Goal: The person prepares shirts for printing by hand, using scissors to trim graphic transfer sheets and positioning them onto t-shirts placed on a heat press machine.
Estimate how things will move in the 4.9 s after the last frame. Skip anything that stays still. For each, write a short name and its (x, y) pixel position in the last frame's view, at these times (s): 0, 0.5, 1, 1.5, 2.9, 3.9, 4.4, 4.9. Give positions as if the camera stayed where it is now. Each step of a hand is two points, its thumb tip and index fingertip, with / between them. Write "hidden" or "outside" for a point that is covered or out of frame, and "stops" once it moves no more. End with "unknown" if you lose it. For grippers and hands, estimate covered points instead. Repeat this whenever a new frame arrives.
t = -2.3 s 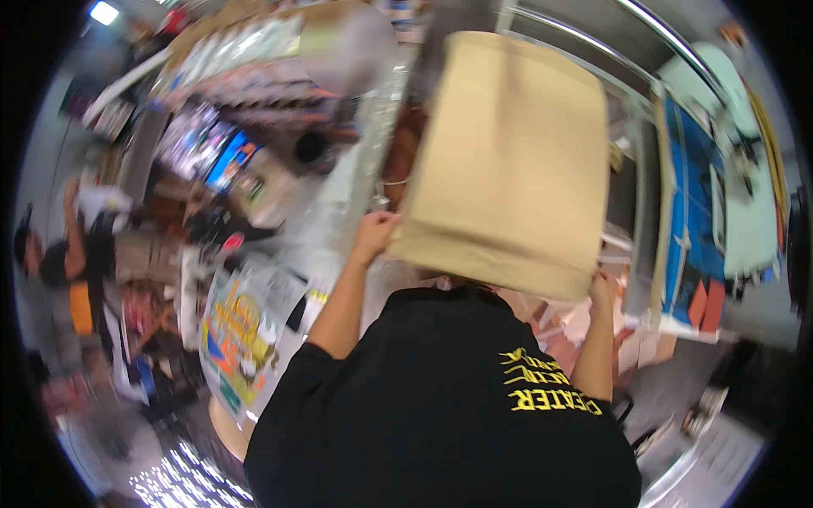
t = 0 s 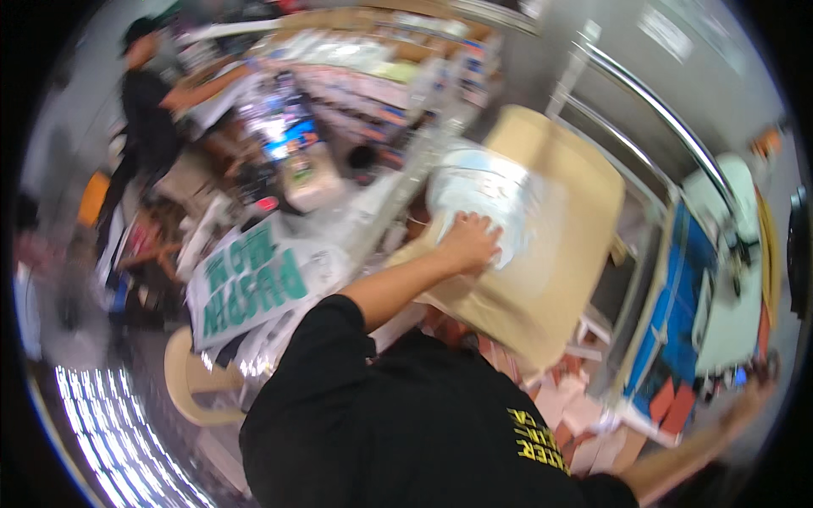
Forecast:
cat and cart graphic transfer sheet: (489, 210) (515, 219) (514, 223) (517, 228) (502, 254) (502, 223) (502, 226) (503, 232)
black-handled scissors: hidden (512, 335) (516, 324) (521, 315) (546, 273) (505, 327) (507, 325) (518, 311)
left hand: (489, 251)/(496, 231) (484, 257)/(498, 249) (516, 286)/(523, 285) (517, 293)/(525, 293) (501, 321)/(512, 318) (511, 292)/(522, 282) (512, 292)/(519, 289) (513, 298)/(521, 295)
right hand: (753, 381)/(766, 367) (508, 345)/(502, 336) (510, 328)/(509, 323) (515, 318)/(511, 318) (540, 280)/(535, 277) (497, 332)/(498, 328) (500, 330)/(500, 326) (510, 313)/(508, 312)

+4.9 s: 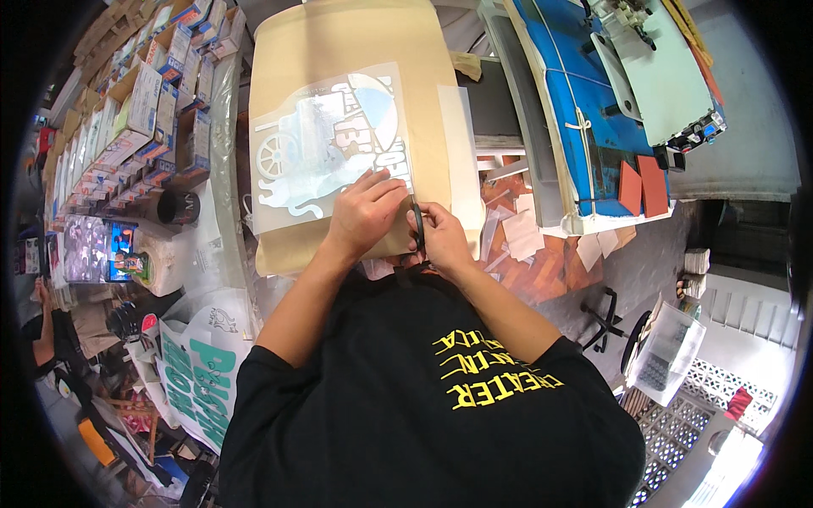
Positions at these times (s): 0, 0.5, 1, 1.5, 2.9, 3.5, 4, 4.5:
cat and cart graphic transfer sheet: (330, 147) (333, 165) (333, 185) (310, 147) (322, 143) (321, 146) (322, 159) (328, 172)
black-handled scissors: (415, 203) (419, 197) (415, 156) (479, 146) (413, 208) (412, 210) (469, 217) (546, 213)
left hand: (396, 199)/(402, 190) (402, 219)/(407, 207) (404, 251)/(406, 237) (334, 178)/(309, 150) (394, 191)/(400, 185) (381, 191)/(374, 164) (373, 210)/(364, 172) (282, 235)/(295, 227)
right hand: (407, 213)/(407, 210) (413, 197)/(409, 192) (412, 164)/(407, 164) (479, 166)/(480, 147) (407, 216)/(407, 212) (405, 221)/(408, 212) (467, 224)/(465, 212) (546, 232)/(549, 209)

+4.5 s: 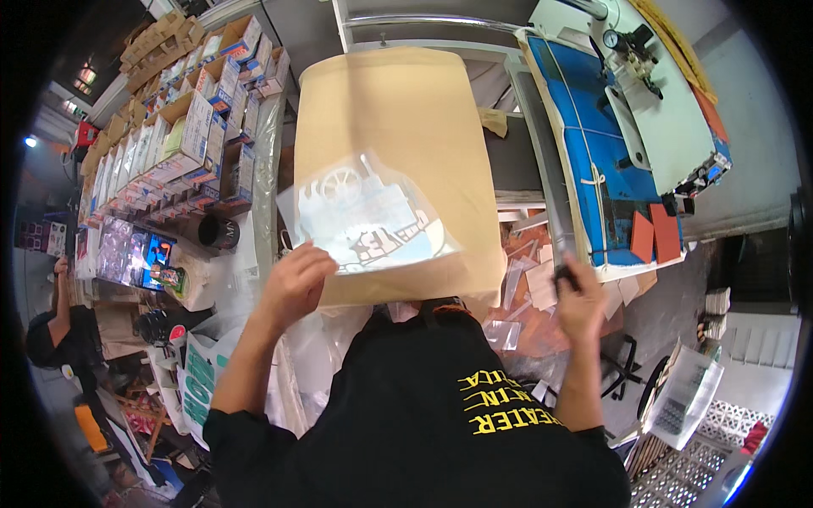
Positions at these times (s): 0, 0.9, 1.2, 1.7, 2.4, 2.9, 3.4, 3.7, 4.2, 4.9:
cat and cart graphic transfer sheet: (366, 218) (389, 161) (383, 137) (386, 118) (386, 127) (385, 116) stops
left hand: (320, 272)/(333, 266) (357, 198)/(354, 168) (363, 183)/(354, 150) (364, 160)/(355, 132) (392, 84)/(390, 74) (385, 72)/(382, 73) (333, 152)/(331, 143) (336, 172)/(332, 154) stops
right hand: (561, 281)/(564, 260) (449, 197)/(459, 168) (411, 181)/(427, 147) (415, 158)/(431, 126) unknown

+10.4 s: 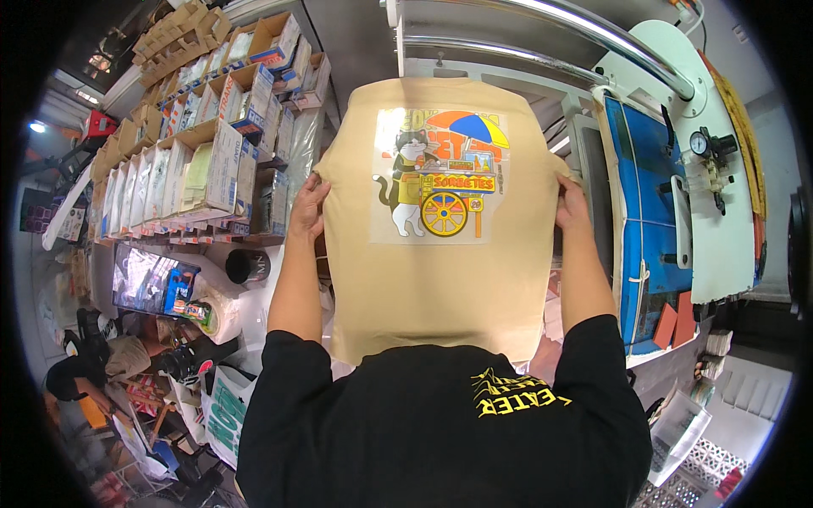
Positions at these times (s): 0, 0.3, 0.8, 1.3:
left hand: (327, 180)/(334, 169) (321, 183)/(318, 166) (295, 160)/(314, 156) (286, 160)/(291, 151)
right hand: (561, 172)/(549, 168) (579, 168)/(569, 162) (584, 175)/(575, 159) (583, 173)/(578, 159)

